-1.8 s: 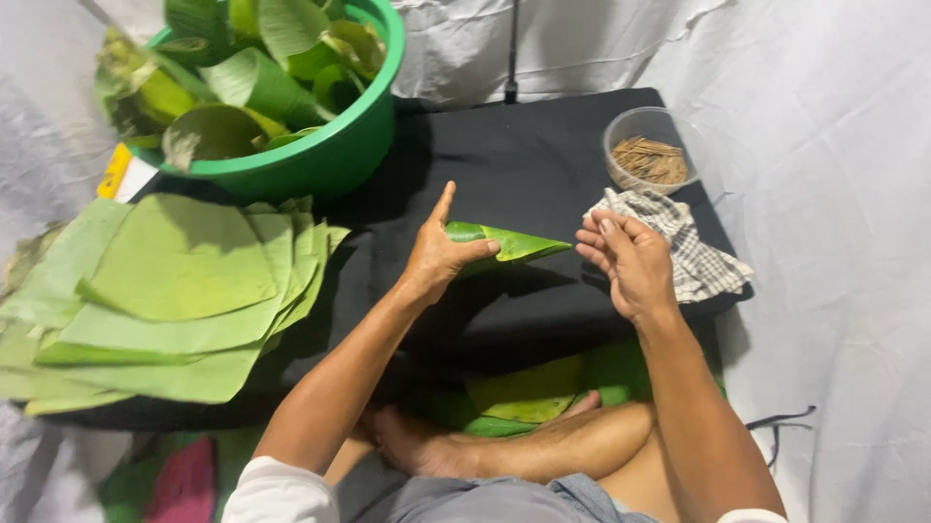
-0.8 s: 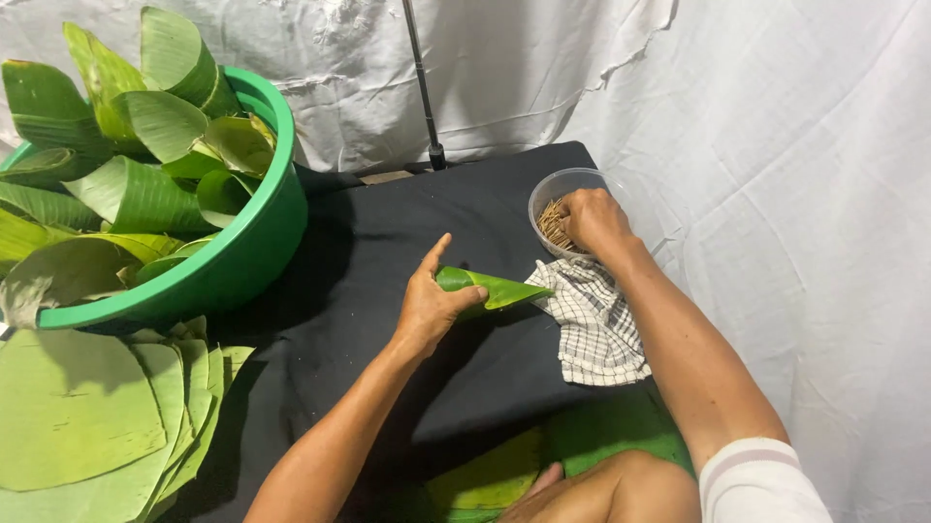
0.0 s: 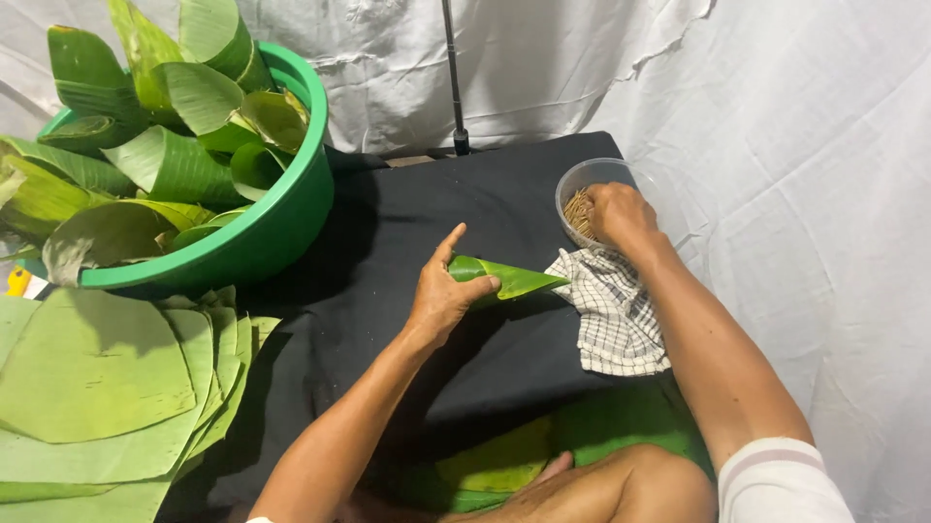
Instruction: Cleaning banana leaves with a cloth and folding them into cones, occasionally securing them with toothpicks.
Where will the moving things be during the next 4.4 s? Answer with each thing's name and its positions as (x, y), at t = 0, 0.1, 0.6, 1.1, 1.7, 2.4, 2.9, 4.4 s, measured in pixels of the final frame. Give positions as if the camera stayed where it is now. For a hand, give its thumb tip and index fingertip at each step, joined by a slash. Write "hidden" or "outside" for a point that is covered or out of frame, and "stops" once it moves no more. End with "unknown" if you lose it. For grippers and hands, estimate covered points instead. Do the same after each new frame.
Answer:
rolled green banana leaf cone: (503, 279) (502, 279) (495, 276) (485, 273) (455, 302) (439, 317) (436, 326) (445, 332)
wooden toothpick: hidden hidden (595, 194) (581, 191) (476, 320) (458, 331) (451, 342) hidden
left hand: (498, 288)/(461, 226) (496, 286)/(460, 227) (487, 283)/(452, 228) (481, 280)/(443, 226) (464, 315)/(408, 254) (457, 334)/(397, 278) (437, 330)/(384, 286) (441, 337)/(397, 295)
right hand: (597, 209)/(592, 207) (603, 206)/(601, 200) (601, 199)/(598, 198) (591, 198)/(587, 192) (485, 331)/(479, 321) (470, 341)/(466, 331) (457, 350)/(455, 342) (464, 346)/(472, 337)

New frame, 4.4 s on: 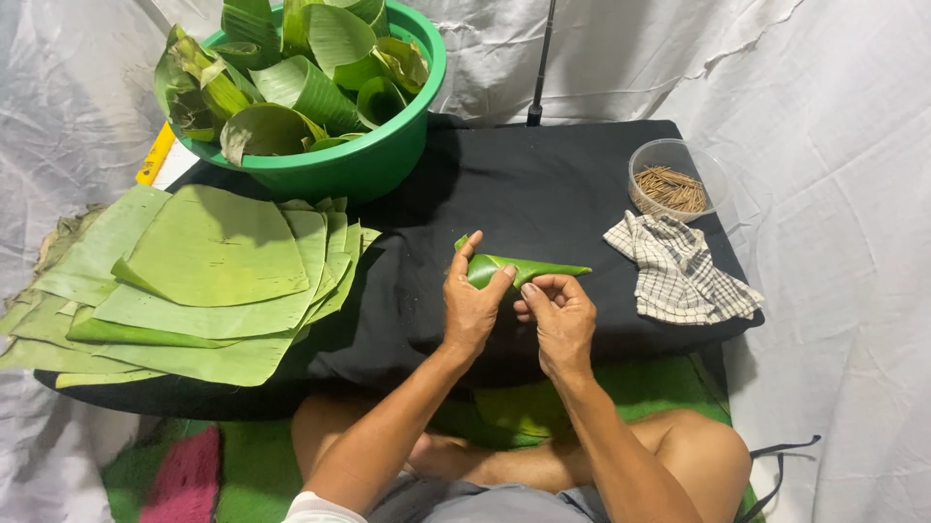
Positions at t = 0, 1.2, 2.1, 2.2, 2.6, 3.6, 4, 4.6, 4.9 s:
rolled green banana leaf cone: (512, 270) (489, 235) (534, 275) (538, 277) (521, 290) (509, 252) (469, 207) (258, 16) (259, 34)
left hand: (510, 272)/(474, 231) (512, 266)/(478, 222) (524, 289)/(509, 243) (521, 288)/(512, 245) (514, 293)/(511, 263) (497, 267)/(483, 237) (464, 241)/(445, 195) (311, 90)/outside (283, 96)/(241, 3)
right hand: (526, 286)/(534, 280) (528, 285)/(534, 266) (536, 288)/(544, 262) (532, 288)/(542, 263) (536, 293)/(543, 262) (527, 279)/(534, 262) (484, 242)/(491, 213) (340, 88)/(325, 45) (323, 91)/(319, 53)

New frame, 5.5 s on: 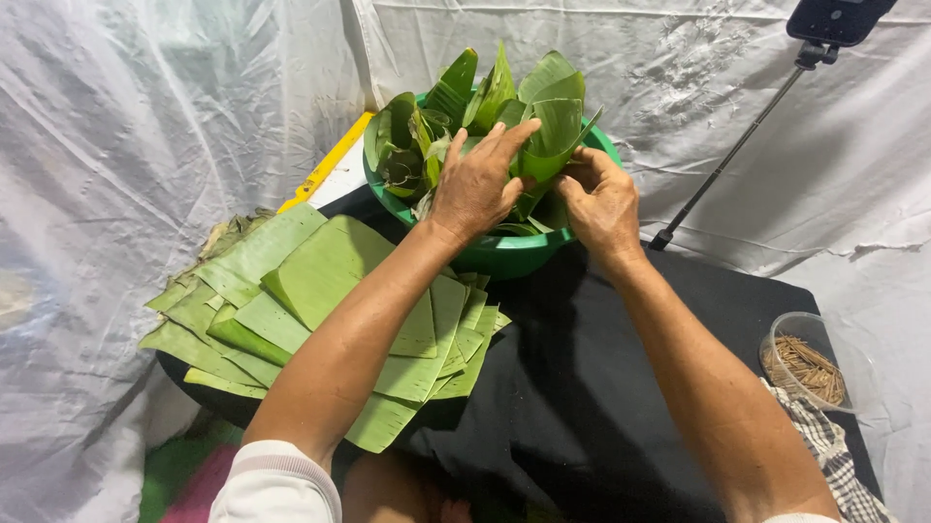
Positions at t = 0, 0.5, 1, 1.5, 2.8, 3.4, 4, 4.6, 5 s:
rolled green banana leaf cone: (548, 148) (555, 169) (554, 199) (548, 197) (523, 202) stops
green plastic basin: (492, 199) (492, 199) (492, 199) (492, 199) (492, 199) (505, 189) (516, 192) stops
left hand: (515, 181)/(536, 115) (515, 207)/(532, 179) (508, 212)/(514, 204) (500, 236)/(499, 225) (487, 166)/(527, 119) (480, 241)/(502, 229) (422, 227)/(436, 222) (455, 225)/(469, 193) (483, 193)/(475, 157)
right hand: (558, 183)/(563, 153) (575, 199)/(583, 176) (567, 188)/(577, 150) (569, 169)/(557, 169) (611, 127)/(611, 135) (603, 201)/(614, 182) (588, 204)/(588, 157) (605, 193)/(592, 178) (607, 202)/(624, 161)

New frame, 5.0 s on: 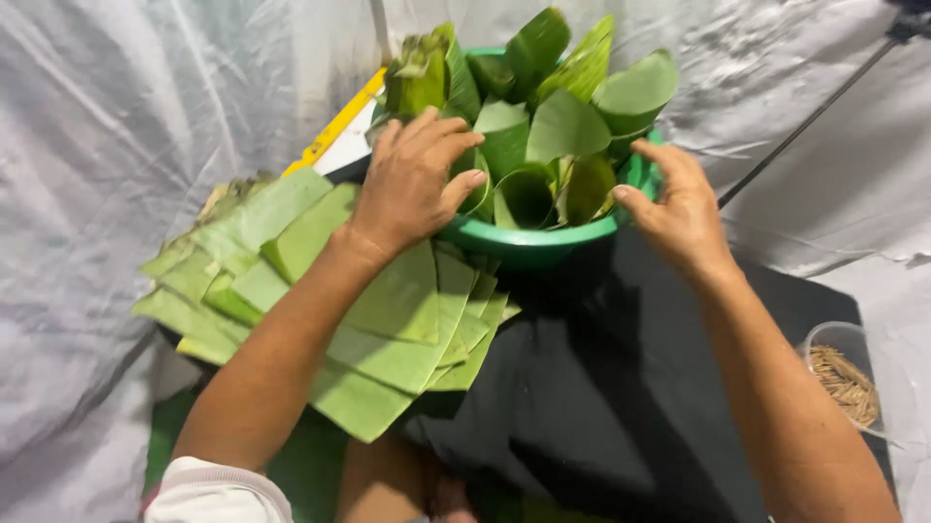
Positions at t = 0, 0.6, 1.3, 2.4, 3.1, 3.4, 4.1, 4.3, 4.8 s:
trapezoid banana leaf sheet: (367, 276) (367, 276) (362, 279) (388, 316) (655, 403) (659, 388) (702, 399) (647, 376) (648, 389)
white checkered cloth: (833, 455) (833, 455) (833, 455) (833, 455) (807, 460) (810, 446) (633, 367) (701, 376) (675, 359)
left hand: (480, 177)/(473, 135) (426, 194)/(390, 149) (344, 213)/(322, 178) (298, 285)/(296, 263) (575, 393)/(581, 370) (574, 395)/(572, 363) (584, 407)/(588, 370) (588, 407)/(590, 371) (596, 412)/(596, 380)
right hand: (621, 191)/(643, 145) (605, 191)/(634, 161) (501, 277)/(503, 259) (482, 343)/(494, 311) (775, 441)/(798, 428) (811, 461)/(823, 444) (603, 389)/(603, 359) (669, 385)/(676, 356) (676, 367)/(664, 334)

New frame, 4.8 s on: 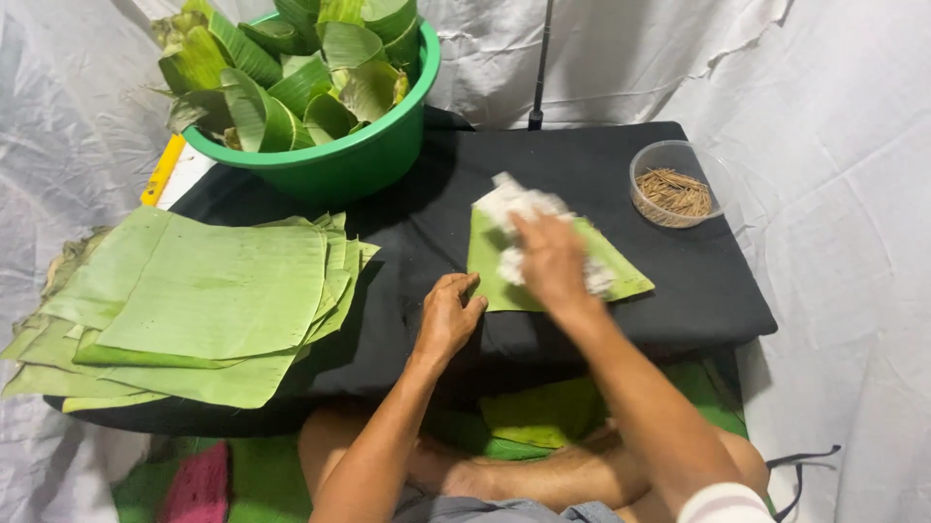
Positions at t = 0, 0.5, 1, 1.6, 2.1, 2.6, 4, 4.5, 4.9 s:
trapezoid banana leaf sheet: (516, 264) (528, 257) (556, 243) (514, 258) (523, 254) (531, 256) (540, 261) (545, 263) (527, 271)
white checkered cloth: (543, 235) (585, 225) (527, 264) (568, 255) (604, 252) (617, 255) (555, 260) (664, 260) (678, 289)
left hand: (484, 304)/(477, 278) (480, 304)/(474, 277) (477, 299)/(470, 273) (480, 303)/(472, 276) (477, 304)/(469, 276) (461, 305)/(475, 287) (470, 303)/(476, 300) (471, 305)/(477, 301) (459, 263)/(468, 258)
right hand: (536, 238)/(513, 213) (561, 226)/(555, 209) (503, 276)/(495, 257) (550, 254)/(545, 236) (579, 258)/(576, 239) (596, 260)/(592, 241) (528, 266)/(524, 249) (644, 265)/(637, 242) (606, 314)/(595, 299)

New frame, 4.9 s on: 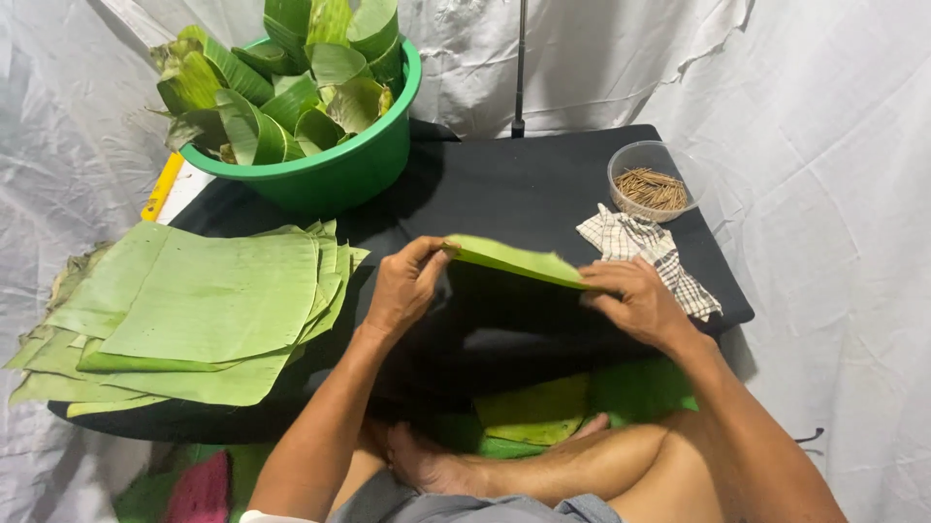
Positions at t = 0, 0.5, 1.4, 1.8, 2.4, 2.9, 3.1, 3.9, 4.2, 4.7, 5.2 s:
trapezoid banana leaf sheet: (512, 260) (506, 266) (488, 267) (542, 250) (494, 267) (509, 265) (504, 268) (499, 268) (542, 253) (510, 263) (504, 266)
white checkered cloth: (647, 256) (647, 256) (523, 228) (501, 252) (572, 237) (614, 237) (555, 237) (568, 258) (493, 273) (661, 262) (667, 265)
left hand: (447, 253)/(455, 248) (439, 219)/(441, 218) (443, 236)/(445, 219) (449, 248)/(441, 227) (452, 249)/(439, 224) (451, 248)/(438, 224) (451, 250)/(437, 227) (450, 250)/(437, 226) (444, 257)/(436, 226) (451, 246)/(438, 222) (459, 242)/(440, 209)
right hand: (589, 299)/(578, 285) (589, 233)/(600, 216) (529, 245)/(535, 222) (469, 267)/(476, 239) (514, 226)/(511, 223) (585, 231)/(571, 216) (550, 211)/(541, 191) (558, 220)/(558, 212) (458, 275)/(461, 247) (629, 238)/(619, 230) (549, 268)/(547, 219)

